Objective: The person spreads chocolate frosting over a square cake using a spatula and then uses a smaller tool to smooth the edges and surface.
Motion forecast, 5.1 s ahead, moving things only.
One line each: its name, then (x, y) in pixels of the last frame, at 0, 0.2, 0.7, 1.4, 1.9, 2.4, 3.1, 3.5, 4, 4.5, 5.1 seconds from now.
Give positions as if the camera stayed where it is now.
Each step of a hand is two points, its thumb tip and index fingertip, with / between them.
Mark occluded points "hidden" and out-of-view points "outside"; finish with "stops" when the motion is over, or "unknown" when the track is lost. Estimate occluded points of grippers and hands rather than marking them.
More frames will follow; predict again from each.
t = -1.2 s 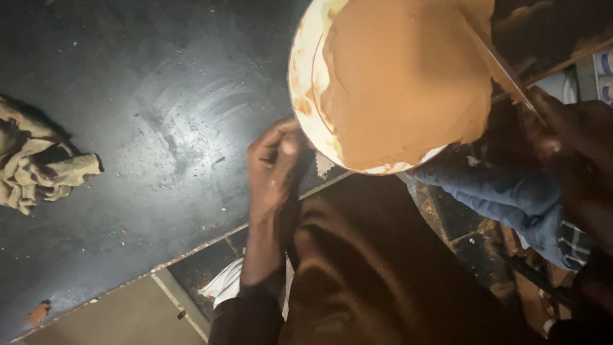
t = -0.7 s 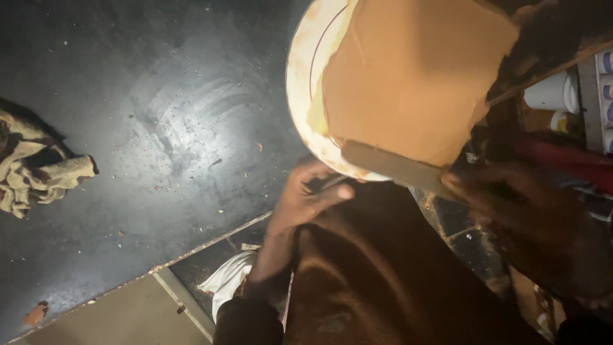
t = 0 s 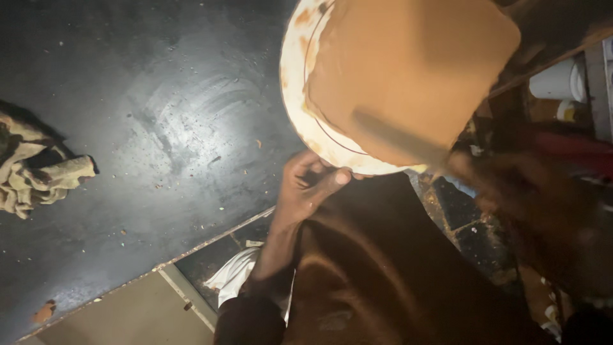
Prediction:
square chocolate-frosted cake on a white turntable: (393, 69) (381, 70) (365, 61) (362, 61) (370, 43) (385, 38) (383, 48) (383, 53) (386, 58) (385, 56) (381, 58)
long metal icing spatula: (421, 150) (443, 176) (606, 21) outside (530, 114) outside outside (548, 82) (605, 41) (573, 82) outside
left hand: (344, 176)/(342, 160) (344, 178)/(343, 166) (330, 166)/(331, 143) (332, 159)/(324, 123) (338, 140)/(316, 96) (344, 114)/(324, 74) (341, 111)/(322, 72) (323, 107)/(319, 78) (310, 98)/(317, 84) (307, 102)/(316, 89) (302, 110)/(312, 92)
right hand: (466, 173)/(458, 145) (483, 172)/(476, 142) (560, 95)/(593, 62) outside/(611, 110) (542, 155)/(547, 116) outside outside (580, 120)/(580, 90) (597, 77)/outside (590, 115)/(581, 84) outside

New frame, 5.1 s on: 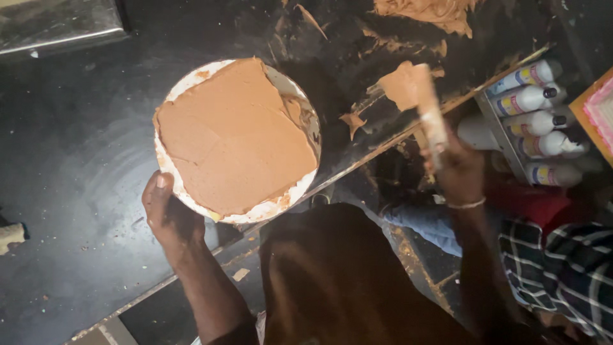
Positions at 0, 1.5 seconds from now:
square chocolate-frosted cake on a white turntable: (237, 140) (255, 139)
long metal icing spatula: (431, 117) (409, 134)
left hand: (162, 181)/(180, 166) (176, 173)/(190, 179)
right hand: (437, 146)/(440, 126) (415, 156)/(416, 132)

